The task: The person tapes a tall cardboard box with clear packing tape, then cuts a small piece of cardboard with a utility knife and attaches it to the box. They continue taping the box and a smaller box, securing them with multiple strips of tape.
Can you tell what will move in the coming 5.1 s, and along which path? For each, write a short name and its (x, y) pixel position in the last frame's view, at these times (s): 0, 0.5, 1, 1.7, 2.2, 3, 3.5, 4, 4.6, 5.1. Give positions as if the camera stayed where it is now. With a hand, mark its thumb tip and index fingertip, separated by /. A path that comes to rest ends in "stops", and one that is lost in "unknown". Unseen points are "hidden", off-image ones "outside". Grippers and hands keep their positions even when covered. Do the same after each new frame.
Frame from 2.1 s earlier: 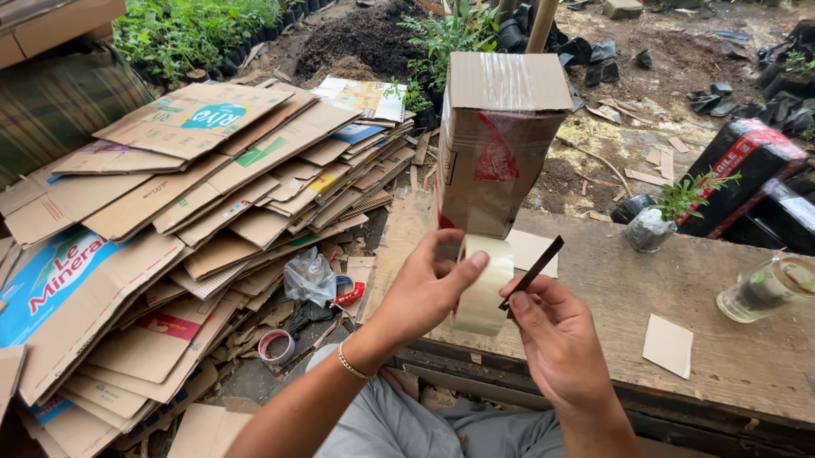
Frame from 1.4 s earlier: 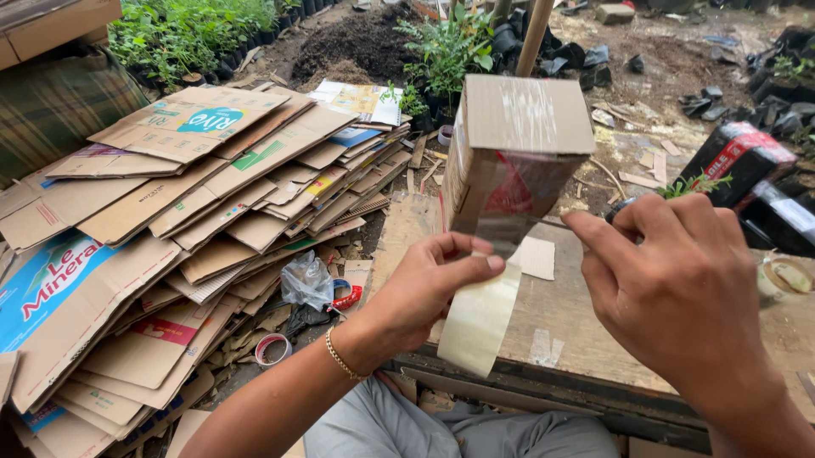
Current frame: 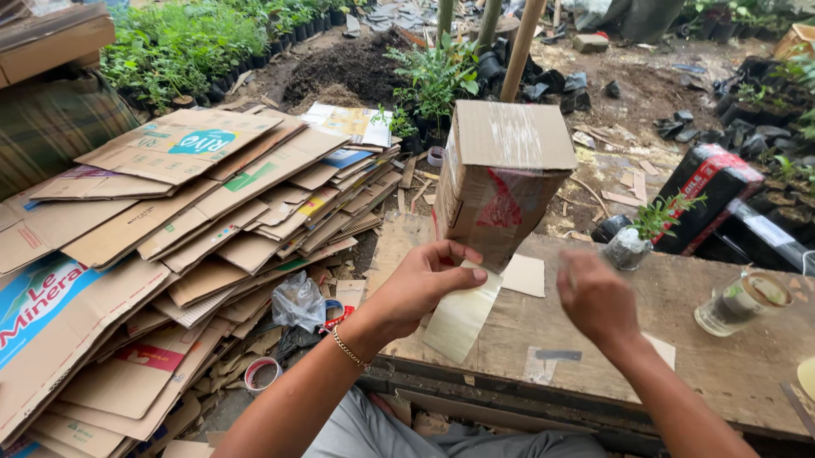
tall cardboard box: (499, 191) (453, 197) (458, 221) (457, 248) (450, 183) (492, 224) (515, 354) (486, 406) (486, 397) (463, 427)
roll of clear packing tape: (460, 314) (447, 308) (398, 336) (521, 131) outside (589, 92) (604, 206) (543, 353) (552, 385) (544, 422)
left hand: (483, 276)/(482, 262) (467, 267)/(468, 256) (417, 303)/(424, 294) (435, 96)/(440, 77) outside/(395, 8) (514, 222)/(457, 103) (523, 359)/(465, 224) (493, 443)/(473, 336) (458, 374)/(461, 380) (422, 360)/(434, 370)
right hand: (562, 269)/(567, 257) (443, 136)/(473, 129) (428, 172)/(462, 135) (487, 199)/(551, 115) outside (634, 87)/(615, 74) (653, 208)/(632, 183) (578, 365)/(590, 321) (583, 408)/(598, 352) (563, 411)/(590, 374)

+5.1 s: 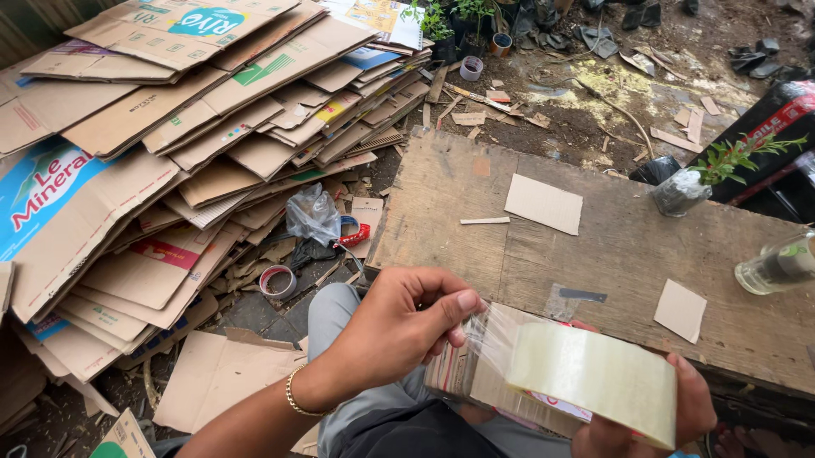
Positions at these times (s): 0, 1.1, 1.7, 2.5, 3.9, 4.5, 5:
tall cardboard box: (490, 366) (519, 375) (532, 409) (515, 373) (506, 351) (510, 351) (616, 256)
roll of clear packing tape: (592, 382) (646, 390) (657, 401) (616, 363) (617, 352) (611, 352) outside
left hand: (466, 302)/(477, 313) (455, 347)/(469, 357) (431, 338)/(442, 347) (431, 306)/(438, 318) (460, 320)/(438, 346) (516, 413)/(482, 274) (639, 334)/(551, 121)
right hand: (620, 375)/(658, 339) (728, 353)/(633, 363) (745, 380)/(658, 376) (651, 381)/(686, 351) (708, 335)/(667, 370) (633, 391)/(703, 351) outside

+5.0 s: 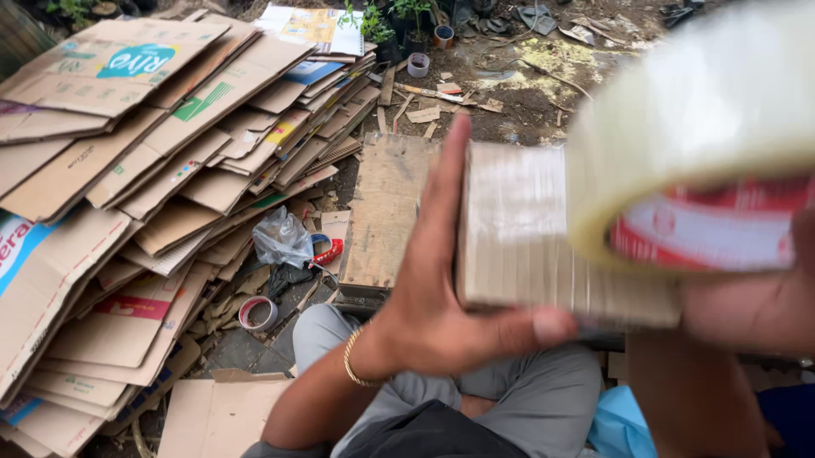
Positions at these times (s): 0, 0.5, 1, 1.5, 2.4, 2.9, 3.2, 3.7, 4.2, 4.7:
tall cardboard box: (548, 248) (527, 146) (504, 186) (496, 172) (517, 172) (513, 171) (503, 164) (494, 178) (499, 192) (488, 180)
roll of clear packing tape: (707, 159) outside outside outside outside (731, 133) (717, 122) (712, 129) (679, 176) (595, 205)
left hand: (555, 329)/(450, 135) (539, 106)/outside (578, 158)/outside (534, 117)/outside (510, 132)/outside (503, 127)/outside (496, 108)/outside (627, 161)/outside (595, 176)/outside (501, 108)/(579, 46)
right hand: (719, 217)/(757, 173) outside outside outside outside/(776, 61) (720, 49)/(684, 92) (715, 37)/(665, 73) (696, 47)/(652, 85) (671, 104)/(628, 149) (593, 175)/(540, 180)

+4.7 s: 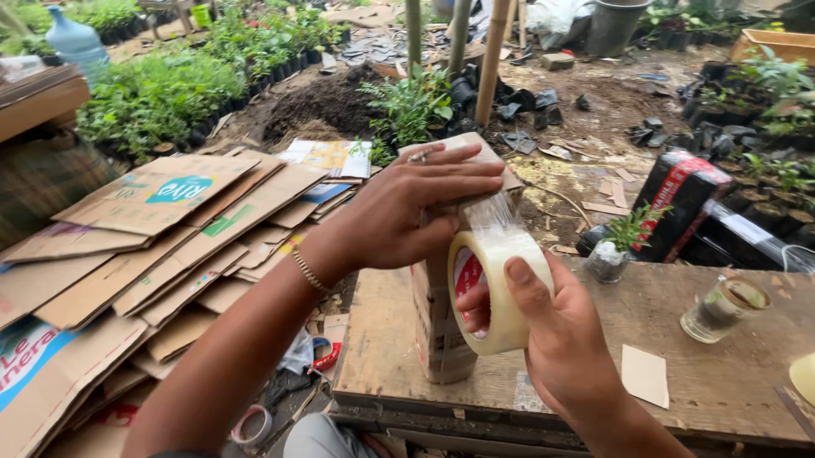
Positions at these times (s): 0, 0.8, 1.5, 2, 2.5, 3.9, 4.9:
tall cardboard box: (443, 274) (449, 258) (449, 267) (452, 232) (460, 226) (468, 250) (468, 250)
roll of clear packing tape: (499, 290) (484, 310) (495, 284) (491, 293) (475, 330) (480, 354) (486, 339)
dark utility knife blade: (547, 363) (547, 363) (547, 363) (547, 363) (547, 363) (627, 179) (465, 110)
left hand: (448, 222)/(496, 180) (485, 208)/(507, 188) (541, 147)/(491, 178) (560, 189)/(490, 185) (562, 242)/(495, 169) (416, 239)/(411, 155) (497, 322)/(507, 277)
right hand: (520, 267)/(489, 272) (499, 295)/(475, 281) (503, 284)/(486, 273) (489, 342)/(487, 311) (511, 333)/(505, 321) (598, 205)/(601, 199) (492, 140)/(490, 118)

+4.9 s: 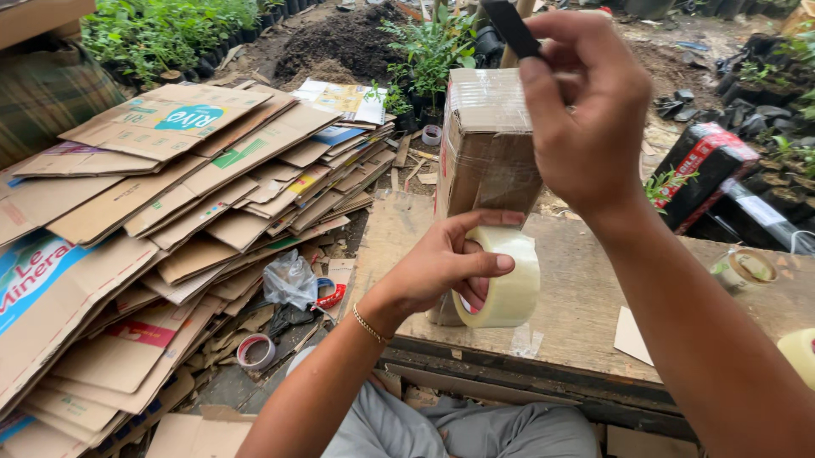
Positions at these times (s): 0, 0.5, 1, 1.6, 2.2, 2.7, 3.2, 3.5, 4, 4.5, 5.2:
tall cardboard box: (486, 184) (486, 184) (486, 184) (486, 184) (489, 179) (531, 210) (493, 186) (443, 208) (442, 289) (435, 289) (435, 289)
roll of clear packing tape: (497, 277) (502, 282) (497, 284) (490, 283) (465, 316) (447, 367) (432, 383) (405, 346) (472, 342) (556, 357) (545, 367)
dark utility knife blade: (512, 28) (522, 209) (565, 267) (562, 323) (562, 323) (562, 323) (562, 323) (562, 323) hidden hidden hidden
left hand: (508, 262)/(521, 225) (514, 268)/(527, 230) (506, 270)/(522, 233) (495, 272)/(515, 234) (481, 304)/(511, 282) (440, 362)/(474, 334) (420, 379)/(463, 343) (387, 333)/(422, 298) (469, 325)/(478, 295) (564, 336)/(572, 318) (558, 318)/(554, 325)
right hand: (531, 70)/(533, 45) (567, 228)/(541, 212) (568, 278)/(573, 253) (592, 188)/(596, 181) (492, 147)/(532, 91) (521, 183)/(546, 72) (506, 162)/(523, 30) (537, 227)/(575, 152) (547, 342)/(581, 294) (527, 393)/(557, 375) (509, 405)/(547, 384)

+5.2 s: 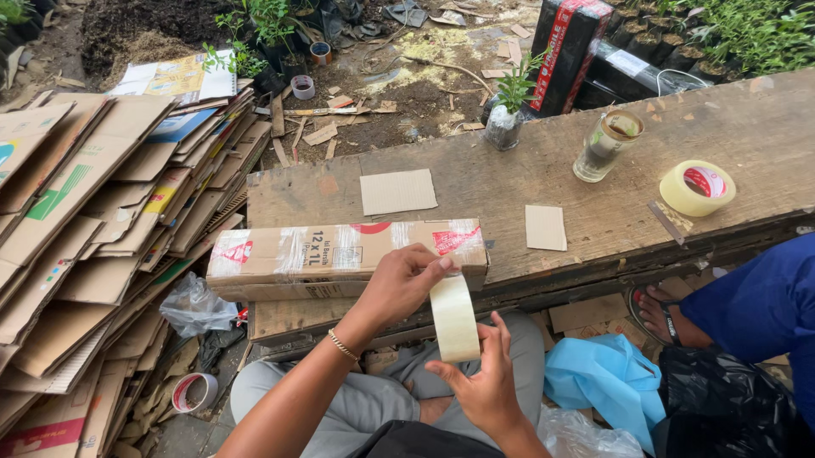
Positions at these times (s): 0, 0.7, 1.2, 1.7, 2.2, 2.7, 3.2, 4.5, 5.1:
tall cardboard box: (346, 258) (346, 258) (346, 258) (346, 258) (346, 258) (348, 258) (346, 262) (350, 253) (321, 306)
roll of clear packing tape: (453, 317) (466, 331) (480, 297) (480, 291) (478, 295) (480, 298) (478, 298) (478, 300) (455, 290)
left hand: (452, 263)/(453, 269) (477, 219)/(480, 215) (477, 200)/(460, 181) (469, 204)/(445, 192) (455, 185)/(437, 173) (488, 255)/(480, 221) (496, 217)/(471, 233) (377, 290)/(401, 212) (338, 322)/(366, 256)
right hand: (433, 364)/(463, 329) (474, 327)/(473, 326) (480, 297)/(509, 289) (479, 286)/(508, 288) (480, 289)/(507, 290) (481, 291)/(506, 292) (479, 291)/(505, 290) (481, 294)/(475, 295) (452, 276)/(445, 263)

